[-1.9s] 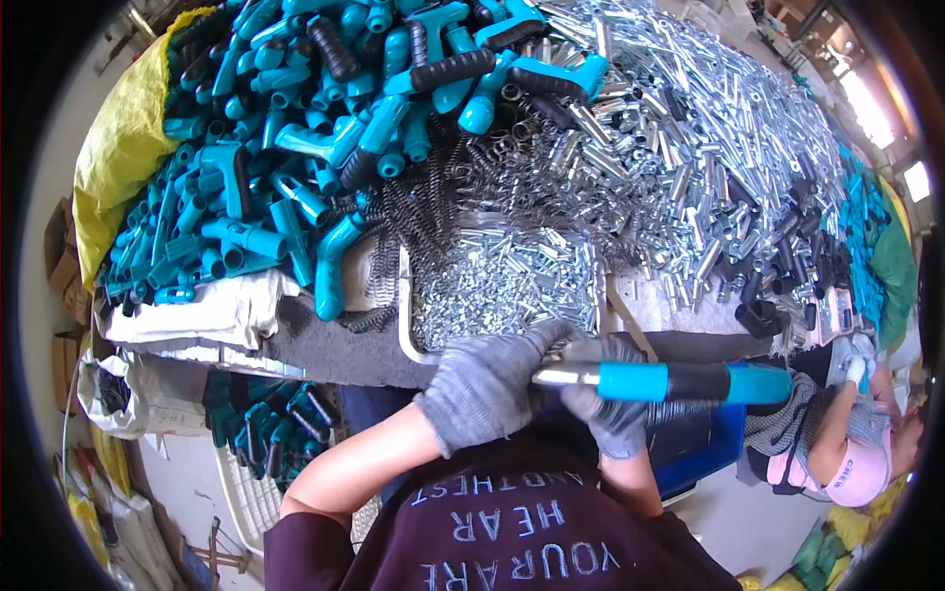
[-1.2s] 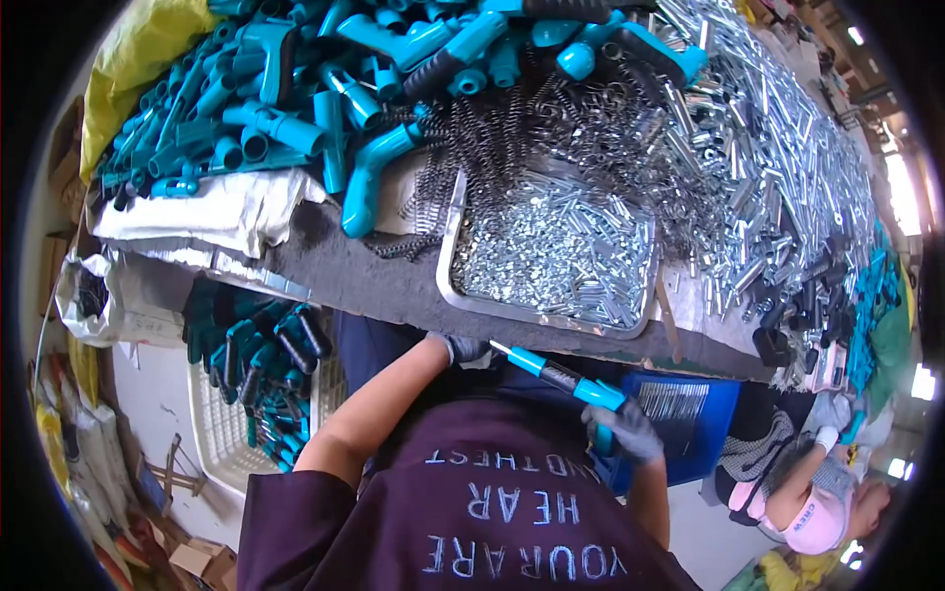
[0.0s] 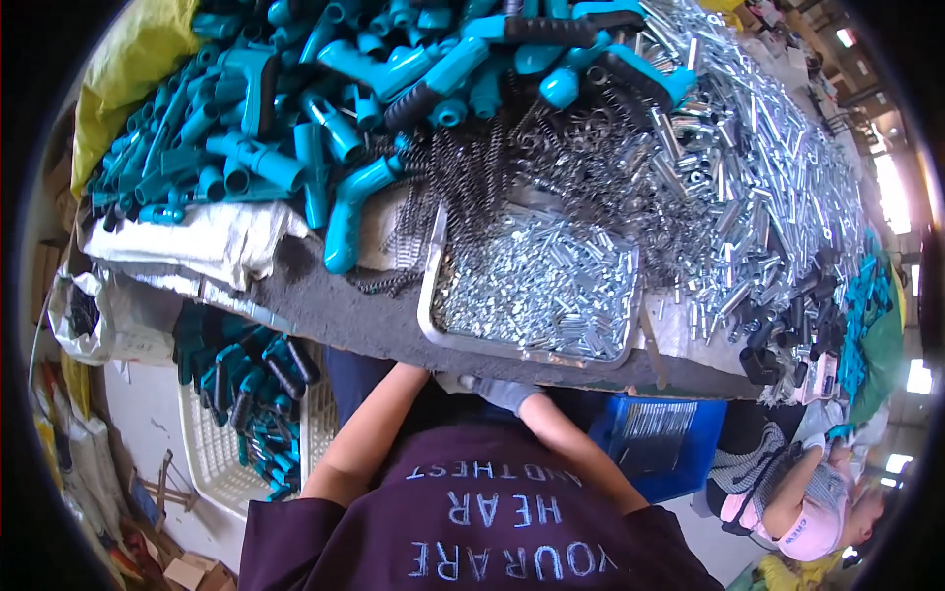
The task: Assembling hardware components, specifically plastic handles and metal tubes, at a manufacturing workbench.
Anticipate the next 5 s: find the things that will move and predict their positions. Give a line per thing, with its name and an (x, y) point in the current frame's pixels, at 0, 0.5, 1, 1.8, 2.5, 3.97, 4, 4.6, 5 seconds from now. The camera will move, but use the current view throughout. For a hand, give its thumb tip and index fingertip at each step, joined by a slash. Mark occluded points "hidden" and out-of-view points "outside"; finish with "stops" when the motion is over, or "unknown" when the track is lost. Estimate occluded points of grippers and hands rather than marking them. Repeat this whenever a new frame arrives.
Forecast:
wide metal sleeve: hidden hidden hidden hidden hidden (526, 302) (517, 300) (522, 302) (526, 331)
long narrow metal tube: hidden hidden hidden hidden hidden hidden hidden (771, 204) (622, 324)
left hand: (469, 351)/(459, 340) (501, 405)/(495, 389) (516, 403)/(508, 386) (530, 432)/(515, 405) (138, 382)/(137, 367) (527, 315)/(532, 272) (521, 316)/(519, 280) (518, 328)/(508, 287) (521, 353)/(519, 310)
right hand: (475, 373)/(478, 354) (467, 382)/(469, 361) (471, 379)/(475, 359) (512, 351)/(515, 345) (475, 351)/(456, 364) (666, 239)/(668, 237) (705, 213)/(706, 213) (759, 234)/(743, 233) (568, 334)/(565, 287)

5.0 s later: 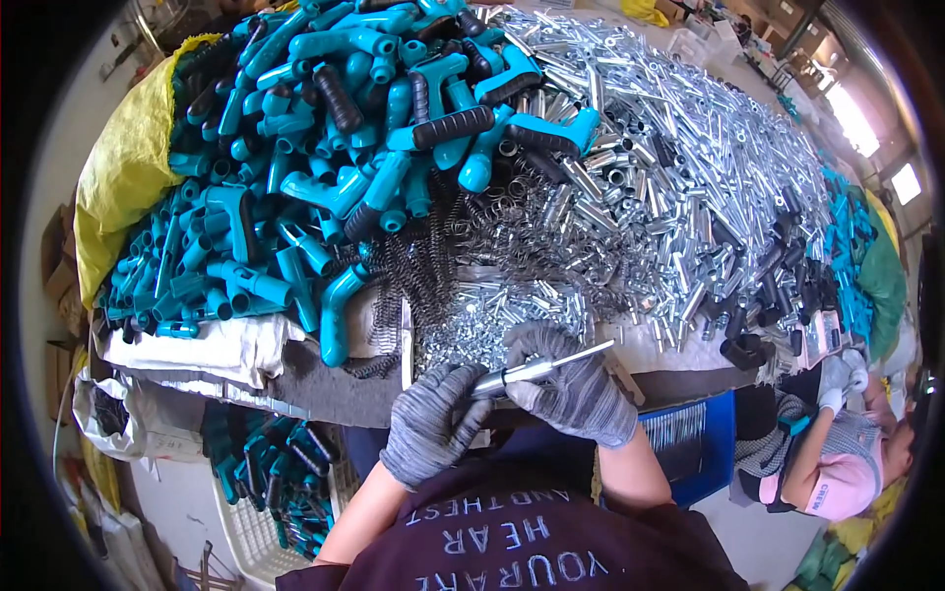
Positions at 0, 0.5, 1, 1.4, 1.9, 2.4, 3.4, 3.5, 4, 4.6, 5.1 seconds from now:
wide metal sleeve: (489, 384) (426, 380) (430, 400) (438, 386) (438, 387) (438, 386) (503, 423) (519, 428) (488, 366) (492, 367) (539, 402)
long narrow metal tube: (558, 362) (448, 403) (467, 373) (472, 359) (474, 357) (472, 360) hidden hidden hidden hidden hidden
grooved metal fitting: hidden hidden hidden hidden hidden hidden (536, 414) (549, 419) (506, 348) (510, 349) (566, 373)
left hand: (488, 402)/(479, 369) (447, 413)/(418, 345) (464, 397)/(452, 380) (466, 375)/(459, 365) (469, 374)/(461, 365) (468, 373)/(460, 365) (541, 443)/(530, 384) (540, 449)/(536, 403) (486, 372)/(481, 368) (492, 369)/(483, 379) (571, 424)/(550, 401)
right hand: (511, 381)/(506, 344) (479, 423)/(452, 401) (596, 284)/(599, 268) (561, 211)/(577, 203) (632, 168)/(635, 183) (561, 243)/(602, 221) (529, 418)/(521, 418) (545, 417)/(526, 420) (645, 437)/(644, 439) (638, 431)/(642, 434) (651, 388)/(629, 391)

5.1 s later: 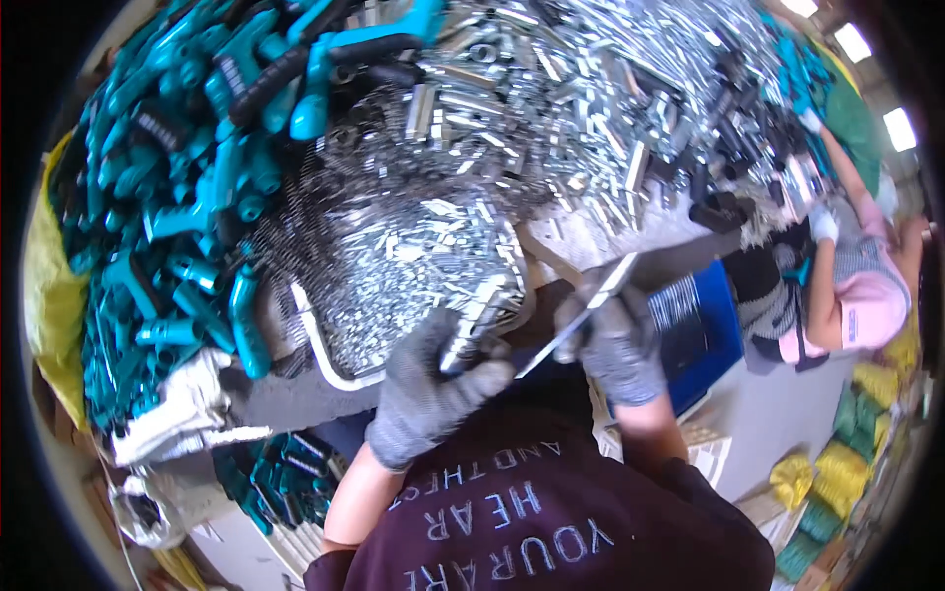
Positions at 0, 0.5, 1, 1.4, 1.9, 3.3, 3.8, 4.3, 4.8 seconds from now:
wide metal sleeve: (459, 349) (393, 363) (389, 373) (404, 364) (402, 359) hidden hidden (393, 365) (390, 388)
grooved metal fitting: (483, 303) (414, 313) (426, 338) (428, 335) (431, 320) hidden hidden (418, 336) hidden
thin metal pin rod: (580, 315) (458, 315) (496, 277) (468, 285) (458, 284) hidden hidden hidden hidden
slotted teal plastic housing: (195, 273) (195, 273) (195, 273) (195, 273) (195, 273) (196, 261) (381, 141) (526, 251) (440, 333)
left hand: (502, 368)/(479, 340) (427, 364)/(418, 358) (399, 375)/(403, 368) (403, 367)/(419, 383) (401, 353)/(419, 386) (426, 302)/(424, 273) (413, 306)/(428, 308) (391, 367)/(407, 385) (383, 357)/(407, 348)
right hand: (603, 290)/(580, 298) (473, 291)/(465, 295) (530, 242)/(514, 241) (475, 272)/(465, 272) (455, 287)/(437, 271) (219, 286)/(211, 236) (396, 100)/(357, 141) (539, 227)/(546, 200) (469, 278)/(458, 295)

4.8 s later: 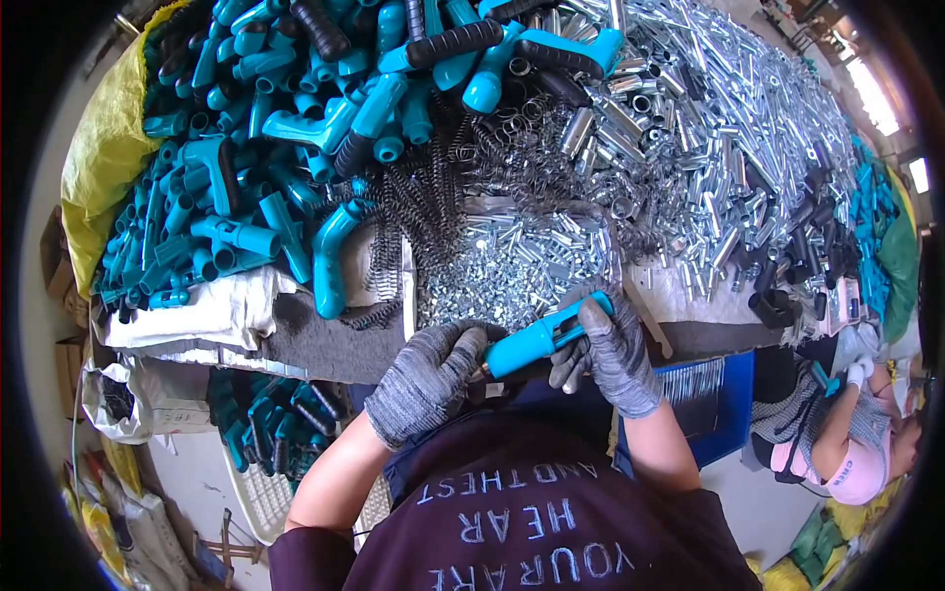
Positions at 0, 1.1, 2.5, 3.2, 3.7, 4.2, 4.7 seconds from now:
wide metal sleeve: (478, 371) hidden hidden (570, 378) (556, 393) (574, 383) (581, 389)
slotted teal plastic housing: (546, 335) (491, 307) (527, 307) (577, 283) (541, 302) (569, 299) (577, 295)
left hand: (488, 340)/(504, 339) (482, 340)/(475, 307) (513, 344)/(506, 304) (503, 290)/(494, 284) (542, 310)/(515, 308) (512, 306)/(500, 297) (501, 309)/(499, 293)
right hand: (591, 295)/(562, 307) (543, 312)/(547, 303) (546, 303)/(519, 290) (604, 286)/(562, 287) (563, 313)/(532, 290) (574, 305)/(548, 289) (601, 282)/(545, 273)

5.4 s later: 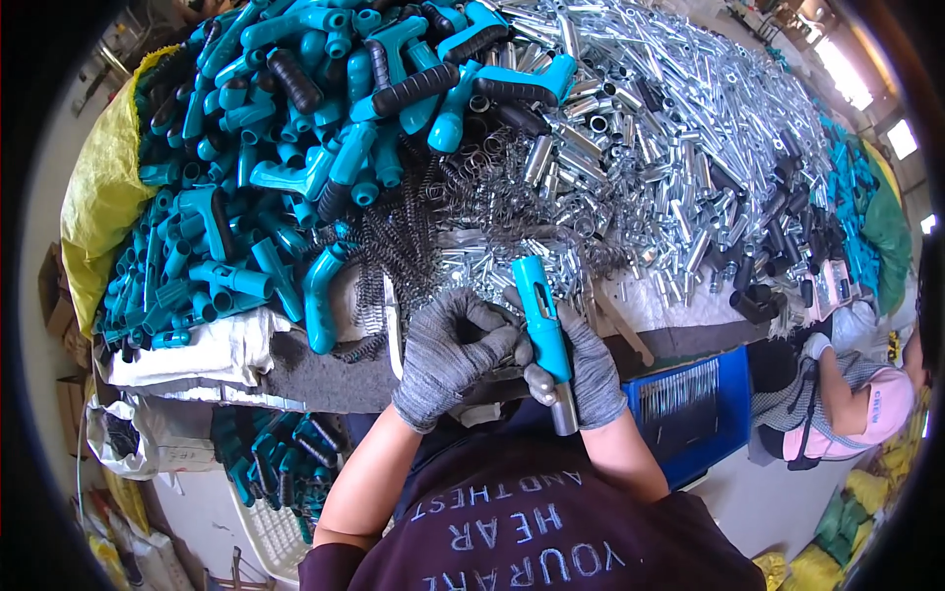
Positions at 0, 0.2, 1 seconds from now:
slotted teal plastic housing: (542, 319) (538, 326) (603, 284)
left hand: (511, 334)/(502, 327) (515, 341)/(509, 332) (591, 364)/(570, 325)
right hand: (568, 301)/(510, 299) (565, 305)/(510, 306) (633, 297)/(579, 274)

